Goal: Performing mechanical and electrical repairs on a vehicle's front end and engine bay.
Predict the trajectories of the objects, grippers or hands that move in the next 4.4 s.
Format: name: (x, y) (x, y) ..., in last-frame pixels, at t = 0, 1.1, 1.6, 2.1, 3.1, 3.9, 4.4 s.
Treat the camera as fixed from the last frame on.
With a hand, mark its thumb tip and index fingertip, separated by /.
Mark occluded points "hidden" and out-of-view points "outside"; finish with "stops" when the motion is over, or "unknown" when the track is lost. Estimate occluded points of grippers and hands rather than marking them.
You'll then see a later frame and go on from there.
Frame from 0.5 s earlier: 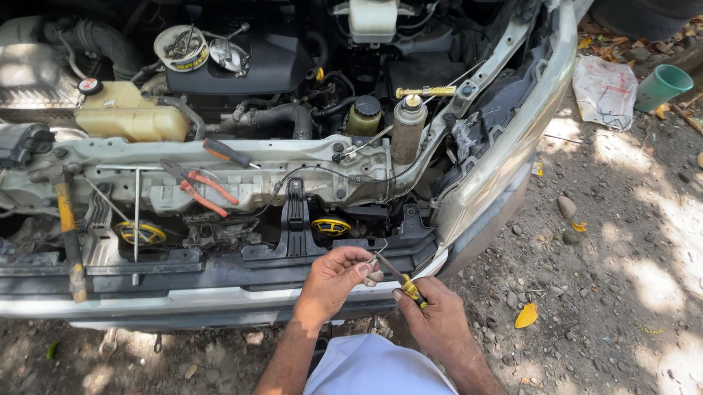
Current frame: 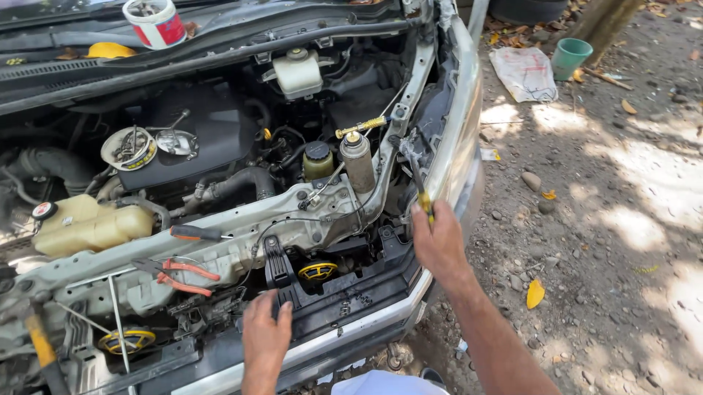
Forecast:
yellow-and-black-handled screwdriver: (424, 199) (416, 149) (414, 148) (413, 147) (411, 148) (400, 150) (399, 150)
left hand: (287, 304)/(272, 291) (282, 318)/(261, 304) stops
right hand: (416, 206)/(424, 219) (408, 156)/(418, 169) (406, 155)/(416, 169) (405, 155)/(414, 170) (403, 156)/(414, 165) (396, 157)/(400, 165) (395, 157)/(395, 168)

